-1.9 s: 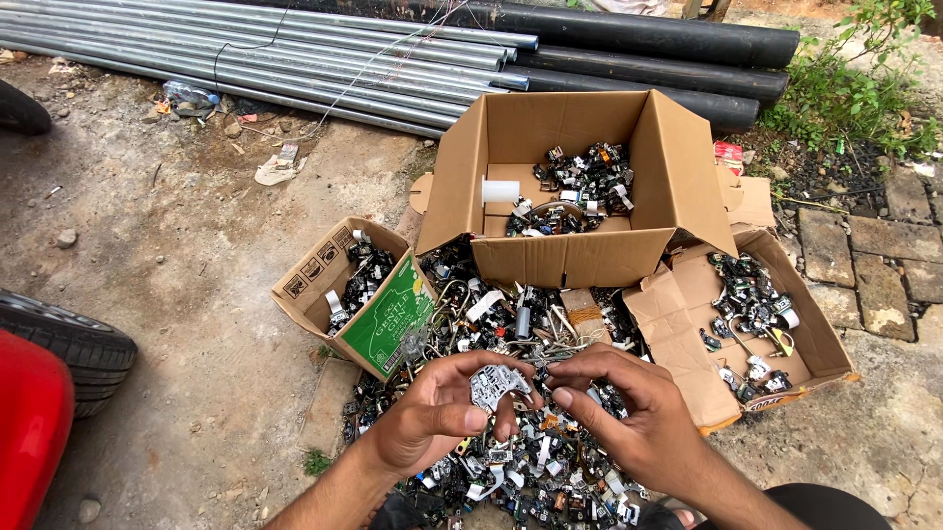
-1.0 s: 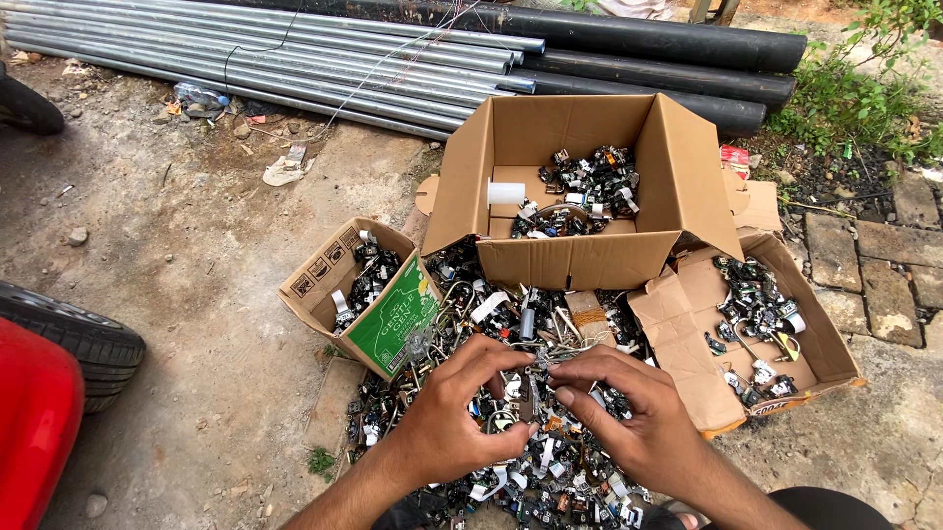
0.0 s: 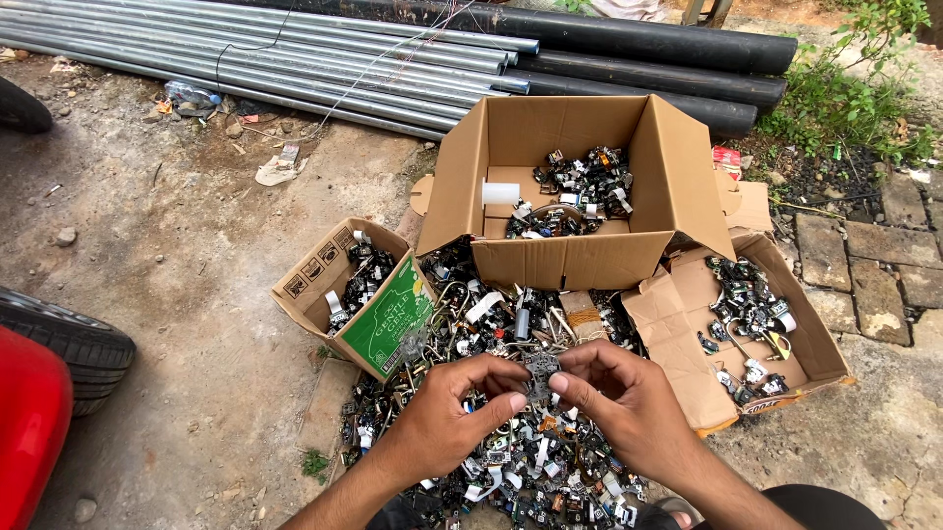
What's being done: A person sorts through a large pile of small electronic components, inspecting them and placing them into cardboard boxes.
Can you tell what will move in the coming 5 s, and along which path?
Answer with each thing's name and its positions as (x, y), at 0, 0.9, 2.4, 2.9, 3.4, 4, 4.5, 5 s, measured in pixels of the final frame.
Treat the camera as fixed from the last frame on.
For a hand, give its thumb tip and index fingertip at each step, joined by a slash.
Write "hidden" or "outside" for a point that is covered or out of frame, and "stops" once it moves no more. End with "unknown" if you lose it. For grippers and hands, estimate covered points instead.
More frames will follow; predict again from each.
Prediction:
gray and silver optical pickup component: (541, 371) (535, 390) (785, 317) hidden hidden hidden hidden hidden
right hand: (554, 383)/(553, 371) (537, 412)/(556, 371) (788, 311)/(802, 303) (726, 320)/(719, 309) (599, 329)/(593, 321) (587, 449)/(590, 438) (588, 467)/(595, 450) (578, 470)/(591, 452)

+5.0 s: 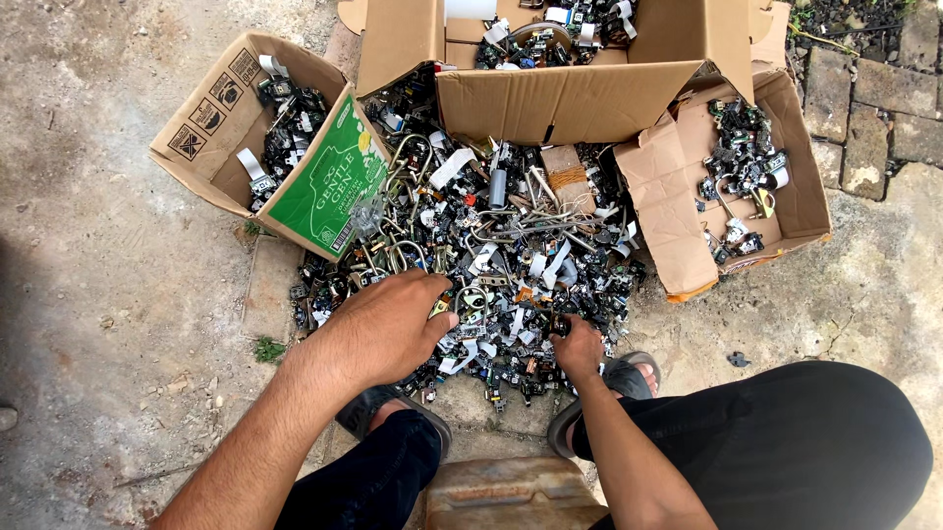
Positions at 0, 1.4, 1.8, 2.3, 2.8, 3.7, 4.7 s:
gray cast-metal optical pickup component: (560, 325) (525, 238) (502, 245) (549, 204) (544, 264) (566, 297) (567, 290)
left hand: (448, 311)/(448, 285) (464, 295)/(456, 240) (492, 274)/(490, 217) (467, 251)/(441, 192) (526, 296)/(523, 234) (546, 332)/(551, 282) (533, 326)/(524, 311)
right hand: (551, 336)/(563, 319) (523, 234)/(524, 221) (515, 257)/(505, 228) (572, 218)/(563, 169) (579, 259)/(562, 225) (602, 280)/(581, 256) (607, 279)/(599, 310)

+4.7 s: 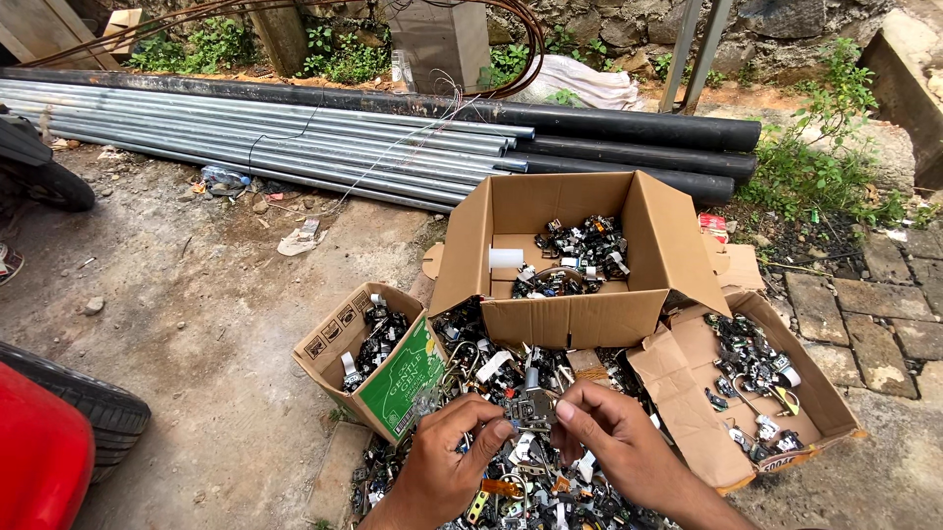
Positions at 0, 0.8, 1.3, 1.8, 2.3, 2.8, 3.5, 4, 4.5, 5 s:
gray cast-metal optical pickup component: (532, 412) (545, 426) (540, 408) (521, 422) (495, 420) (512, 420) (504, 408) (524, 437) (420, 366) (429, 330)
left hand: (506, 424)/(507, 425) (551, 479)/(537, 432) (529, 454)/(523, 392) (525, 453)/(504, 390) (470, 414)/(509, 398) (479, 402)/(518, 429) (505, 420)/(514, 431) (516, 448)/(520, 458) (457, 519)/(448, 509) (419, 505)/(431, 490)
right hand: (558, 408)/(561, 434) (557, 416)/(561, 434) (556, 438)/(557, 428) (538, 456)/(544, 441) (532, 464)/(545, 436) (530, 449)/(540, 427) (514, 452)/(520, 427) (536, 439)/(528, 422) (420, 363)/(423, 362) (435, 336)/(436, 319)

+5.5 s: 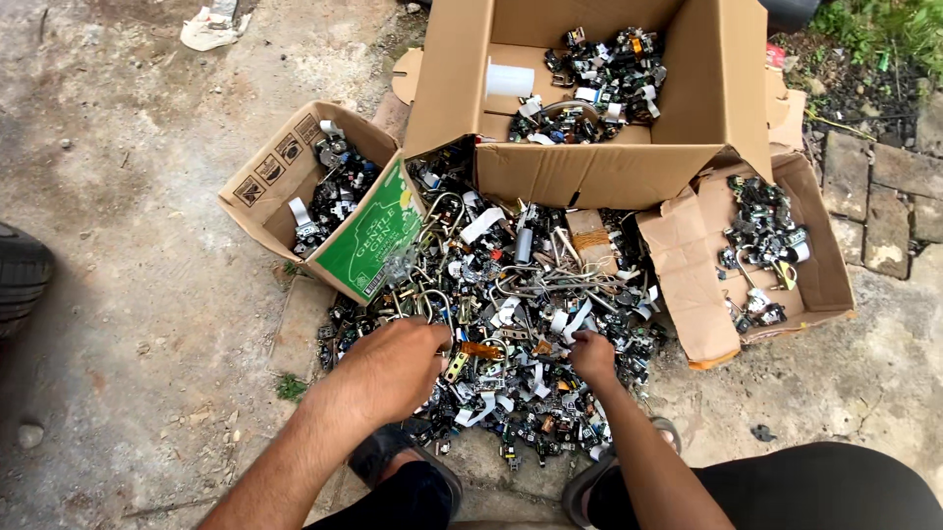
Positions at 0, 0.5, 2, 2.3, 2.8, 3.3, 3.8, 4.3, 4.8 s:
flat dark metal electronic component: hidden hidden (488, 326) (540, 356) (565, 363) (553, 334) (587, 370) (600, 369) (602, 386)
left hand: (436, 364)/(444, 348) (448, 379)/(453, 347) (459, 318)/(471, 301) (518, 375)/(517, 331) (536, 384)/(540, 346) (522, 350)/(520, 314) (556, 404)/(556, 342) (573, 420)/(571, 375) (566, 426)/(568, 386)
right hand: (573, 348)/(571, 337) (571, 330)/(571, 306) (532, 349)/(508, 339) (576, 388)/(584, 371) (602, 362)/(607, 346) (605, 341)/(592, 305) (600, 400)/(609, 335) (625, 392)/(634, 347) (647, 388)/(627, 361)

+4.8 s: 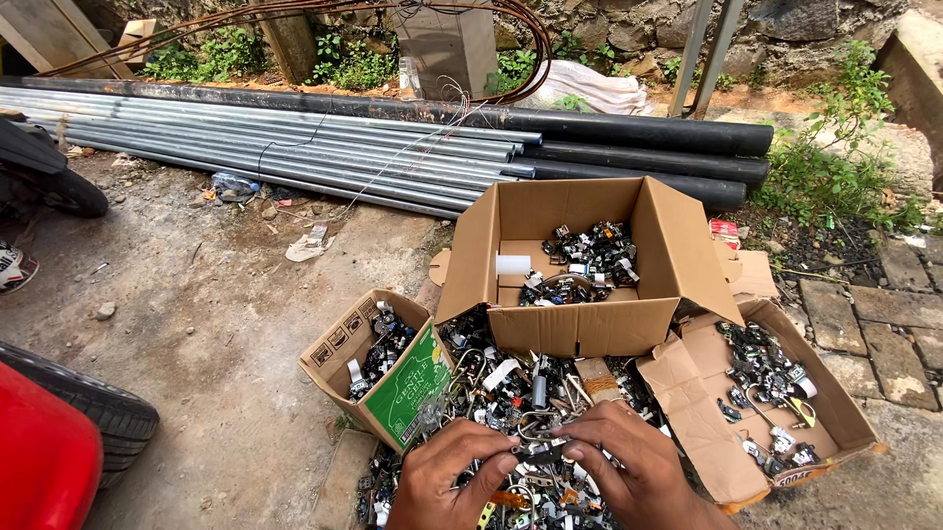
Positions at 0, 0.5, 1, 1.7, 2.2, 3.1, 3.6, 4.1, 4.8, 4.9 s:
flat dark metal electronic component: (538, 442) (536, 444) (535, 448) (516, 434) (521, 452) (655, 395) (808, 375) hidden hidden hidden
left hand: (509, 460)/(515, 441) (504, 441)/(508, 438) (535, 482)/(534, 417) (509, 445)/(504, 395) (509, 466)/(529, 426) unknown
right hand: (571, 446)/(559, 430) (563, 436)/(564, 448) (529, 491)/(543, 434) (538, 470)/(527, 424) (528, 482)/(528, 421) (667, 403)/(661, 385) (810, 376)/(825, 370) (701, 403)/(691, 394) (581, 485)/(585, 478) (582, 486)/(585, 476)

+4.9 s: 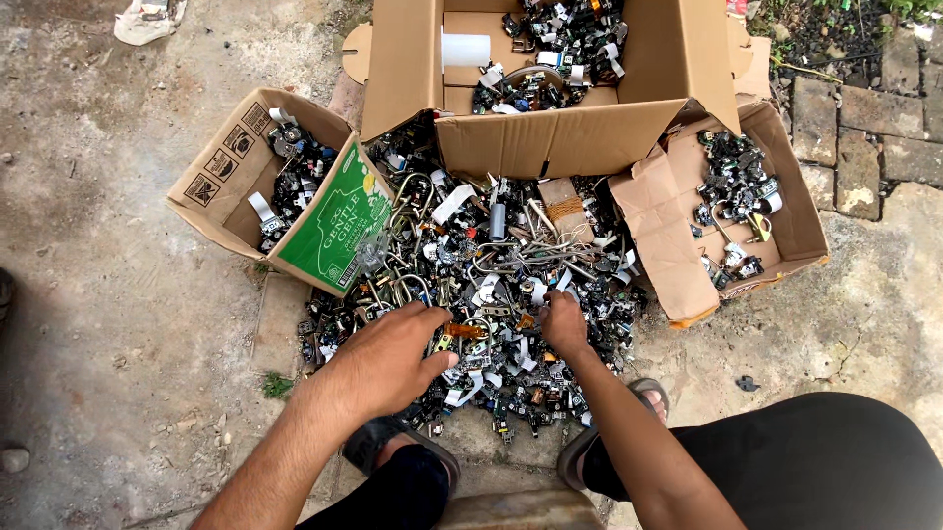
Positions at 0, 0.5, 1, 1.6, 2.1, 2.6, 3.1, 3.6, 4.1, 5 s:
electronic component with blue-green circuit board: hidden (522, 306) (532, 310) (500, 313) (562, 392) (574, 349) (569, 335) (599, 348) (588, 329) (563, 310)
left hand: (448, 355)/(448, 317) (456, 357)/(443, 326) (461, 358)/(450, 319) (487, 364)/(477, 278) (543, 440)/(543, 383) (548, 360)/(564, 347) (561, 358)/(552, 332) (561, 361)/(566, 330) (540, 341)/(556, 307) (551, 364)/(552, 291)
right hand: (543, 311)/(545, 301) (511, 303)/(537, 297) (523, 303)/(525, 308) (527, 333)/(532, 309) (590, 413)/(581, 355) (588, 373)/(599, 347) (591, 362)/(597, 346) (613, 366)/(624, 330) (610, 336)/(612, 302) (608, 309)/(600, 304)

